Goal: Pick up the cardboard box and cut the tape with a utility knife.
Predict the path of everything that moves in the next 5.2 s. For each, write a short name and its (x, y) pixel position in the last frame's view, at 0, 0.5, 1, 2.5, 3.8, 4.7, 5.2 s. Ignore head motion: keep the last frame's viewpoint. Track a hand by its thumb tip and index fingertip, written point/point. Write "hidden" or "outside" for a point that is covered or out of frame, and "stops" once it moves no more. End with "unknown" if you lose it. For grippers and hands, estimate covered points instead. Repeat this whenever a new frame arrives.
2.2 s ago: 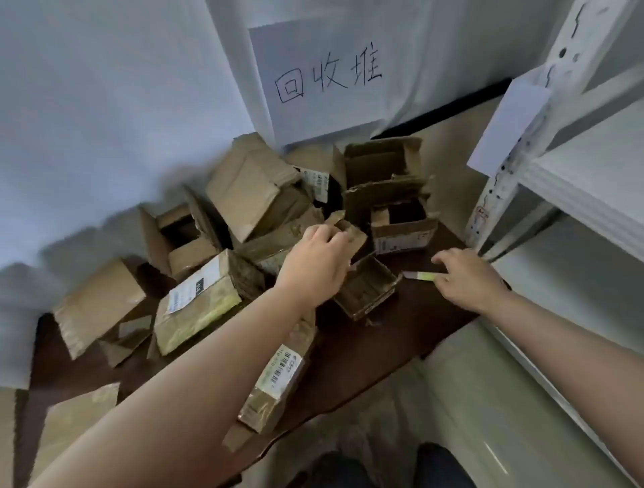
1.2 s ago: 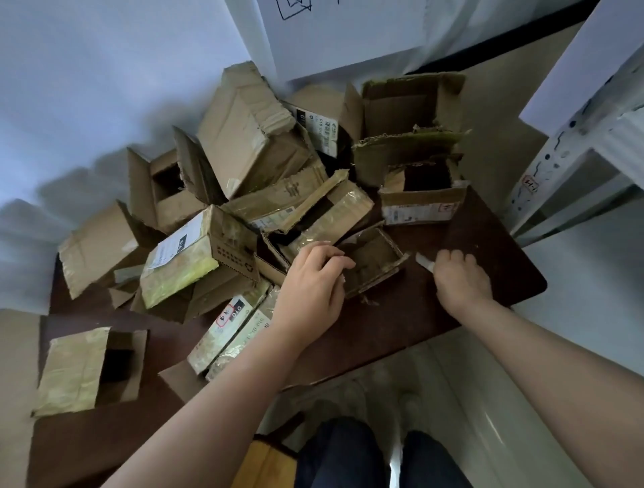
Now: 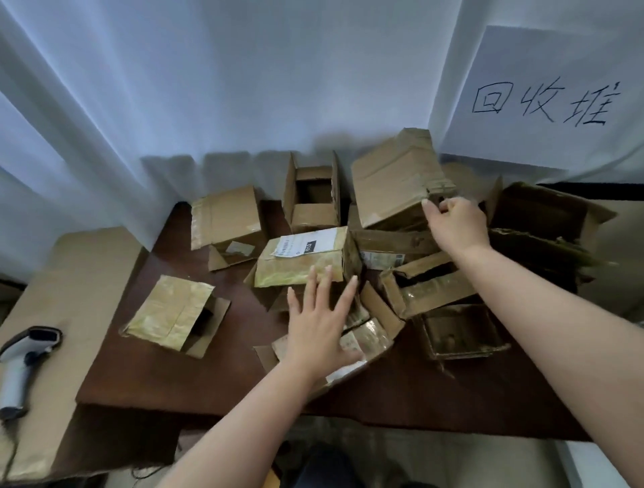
yellow utility knife: (477, 234) (445, 190) (461, 159) (388, 95) (408, 114) (494, 72) (471, 87)
brown box with white label and red sticker: (401, 181) (404, 176) (386, 142) (374, 136) (374, 102) (397, 125) (379, 139)
clear-taped box with barcode label and side flaps: (337, 347) (296, 318) (277, 303) stops
left hand: (367, 350)/(354, 274) (322, 340)/(335, 280) (322, 277)/(295, 235) (331, 92)/(344, 84) (329, 25)/(340, 28) (395, 54)/outside (375, 118)/(368, 95)
right hand: (425, 197)/(433, 208) (416, 186)/(433, 187) (432, 152)/(434, 156) (376, 99)/(373, 100) (430, 121)/(423, 128) (448, 54)/(442, 103) (464, 84)/(475, 91)

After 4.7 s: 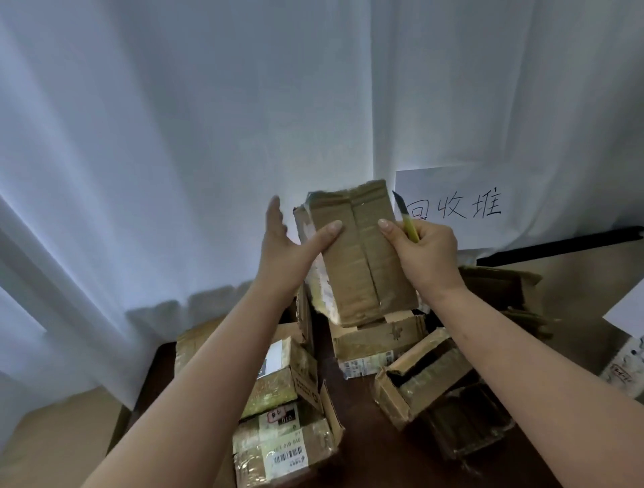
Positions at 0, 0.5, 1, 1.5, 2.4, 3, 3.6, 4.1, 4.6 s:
yellow utility knife: (408, 221) (397, 228) (370, 234) (374, 236) (401, 239) (371, 228) (432, 327) (422, 352) (418, 330)
brown box with white label and red sticker: (354, 254) (343, 261) (342, 256) (340, 252) (318, 247) (363, 338) (373, 395) (370, 401) (344, 387)
left hand: (342, 225)/(294, 192) (338, 257)/(328, 241) (332, 267)/(320, 227) (324, 256)/(327, 220) (298, 226)/(302, 226) (340, 280)/(343, 224) (383, 394)/(397, 333) (359, 425)/(408, 364) (328, 395)/(380, 322)
right hand: (375, 218)/(381, 241) (392, 229)/(400, 229) (364, 233)/(368, 233) (364, 235)/(369, 240) (377, 240)/(387, 248) (358, 242)/(356, 253) (413, 327)/(422, 342) (415, 364)/(407, 369) (399, 327)/(398, 344)

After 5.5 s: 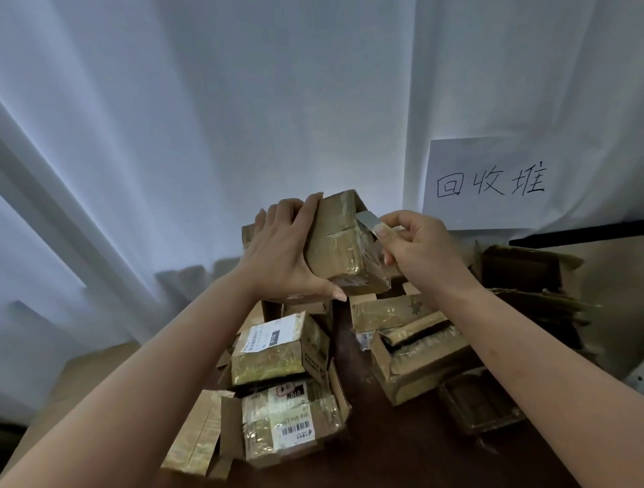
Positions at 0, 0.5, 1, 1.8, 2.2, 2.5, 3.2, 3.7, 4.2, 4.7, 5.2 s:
yellow utility knife: (376, 225) (386, 236) (388, 256) (408, 204) (403, 207) (394, 218) (402, 219) (406, 220) (402, 212) (423, 217) (350, 195)
brown box with white label and red sticker: (320, 247) (323, 259) (311, 249) (348, 224) (347, 220) (333, 226) (346, 229) (340, 253) (342, 252) (340, 234) (284, 223)
left hand: (349, 292)/(319, 194) (353, 288)/(337, 201) (343, 254)/(307, 193) (339, 226)/(320, 186) (340, 223)/(335, 186) (339, 226)/(326, 181) (312, 220)/(313, 224) (300, 226)/(280, 174) (322, 226)/(319, 180) (276, 227)/(284, 231) (224, 224)/(230, 208)
right hand: (377, 223)/(371, 231) (387, 233)/(374, 244) (390, 252)/(379, 257) (385, 194)/(384, 206) (352, 203)/(396, 204) (370, 224)/(377, 229) (379, 220)/(381, 228) (376, 220)/(376, 229) (370, 215)/(379, 224) (352, 235)/(418, 212) (338, 217)/(334, 215)

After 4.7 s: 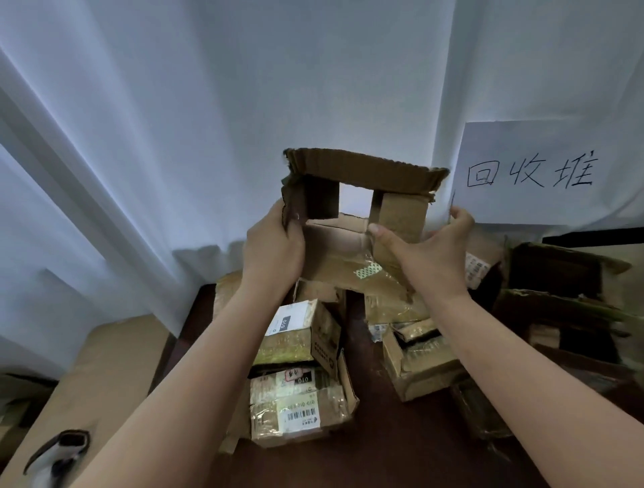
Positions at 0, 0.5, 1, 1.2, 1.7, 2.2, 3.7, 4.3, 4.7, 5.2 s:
yellow utility knife: (452, 209) (371, 180) (406, 191) (423, 196) (474, 212) (404, 211) (454, 211) (454, 256) (444, 279) outside
brown box with white label and red sticker: (357, 223) (298, 208) (303, 207) (294, 226) (325, 227) (336, 235) (322, 236) (350, 272) (350, 267) (643, 125)
left hand: (289, 212)/(298, 217) (237, 206)/(244, 189) (198, 183)/(259, 212) (251, 197)/(280, 224) (294, 250)/(274, 189) (314, 276)/(294, 186) (276, 214)/(291, 223) (292, 260)/(291, 254) (305, 253)/(301, 247) (477, 201)/(485, 204)
right hand: (371, 224)/(446, 202) (356, 204)/(353, 201) (356, 199)/(348, 186) (351, 220)/(342, 197) (433, 219)/(428, 206) (353, 206)/(364, 228) (408, 213)/(432, 205) (405, 266)/(416, 260) (403, 283)/(415, 273) outside

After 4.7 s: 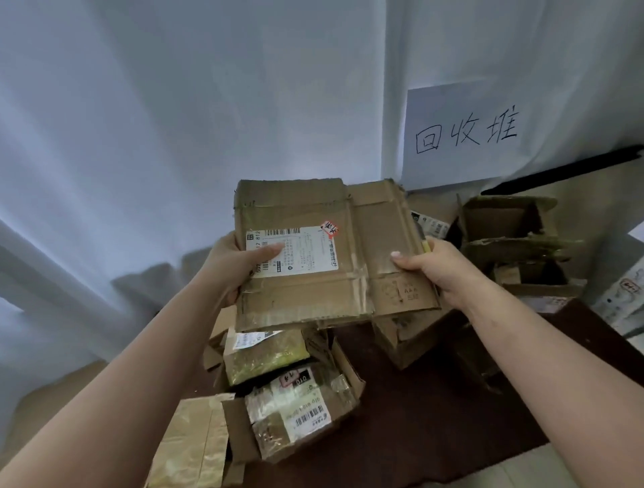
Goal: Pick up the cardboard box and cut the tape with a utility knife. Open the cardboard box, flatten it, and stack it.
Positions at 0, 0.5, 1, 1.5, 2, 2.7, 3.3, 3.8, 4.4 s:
yellow utility knife: (425, 242) outside outside outside outside (565, 199) (514, 252) (508, 251) (500, 249)
brown box with white label and red sticker: (332, 252) (564, 71) (607, 120) (600, 118) (614, 131) (510, 228) (482, 241) (474, 242) (473, 233)
open brown box with ragged yellow-taped flaps: (508, 231) (508, 231) (498, 226) (463, 257) (436, 276) (432, 294) (402, 270) (402, 270) (425, 274)
left hand: (283, 247)/(275, 242) (437, 163)/(443, 165) (538, 211)/(524, 195) (491, 231)/(487, 214) (464, 234)/(462, 238) (458, 253)/(459, 252) (489, 268)/(467, 254) (459, 273)/(441, 252) (449, 220)/(447, 220)
right hand: (388, 255)/(395, 244) (634, 113)/(632, 115) outside (622, 141)/outside (639, 153)/outside (532, 213)/(542, 210) (501, 255)/(508, 239) (486, 266)/(491, 243) (490, 242)/(498, 232)

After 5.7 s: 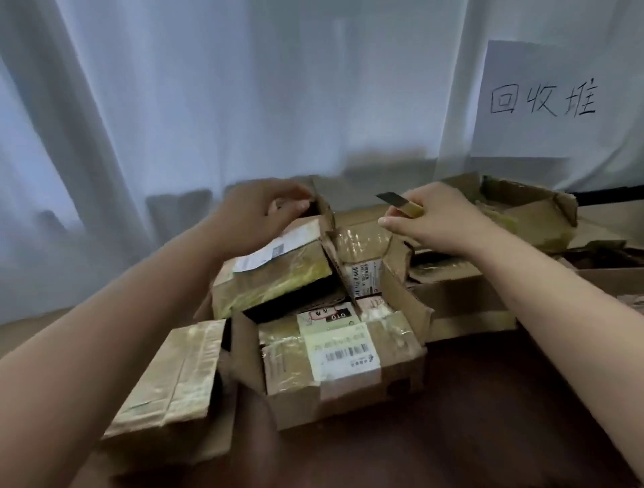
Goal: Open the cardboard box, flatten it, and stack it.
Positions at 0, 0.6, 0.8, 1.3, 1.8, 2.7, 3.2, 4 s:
yellow utility knife: (404, 205) (338, 237) (380, 202) (488, 232) (483, 377) (461, 391) (350, 447) (333, 439)
yellow-taped box with white 010 label: (274, 270) (282, 247) (303, 199) (336, 193) (365, 306) (369, 369) (375, 375) (376, 379)
left hand: (309, 203)/(313, 193) (250, 267)/(223, 219) (186, 195)/(211, 217) (182, 152)/(296, 197) (260, 284)/(321, 291) outside/(274, 336) outside/(293, 338) outside/(293, 342)
right hand: (377, 218)/(389, 227) (340, 239)/(344, 239) (378, 203)/(380, 201) (475, 240)/(467, 208) (465, 364)/(469, 338) (442, 381)/(471, 377) (350, 459)/(353, 434) (355, 434)/(350, 420)

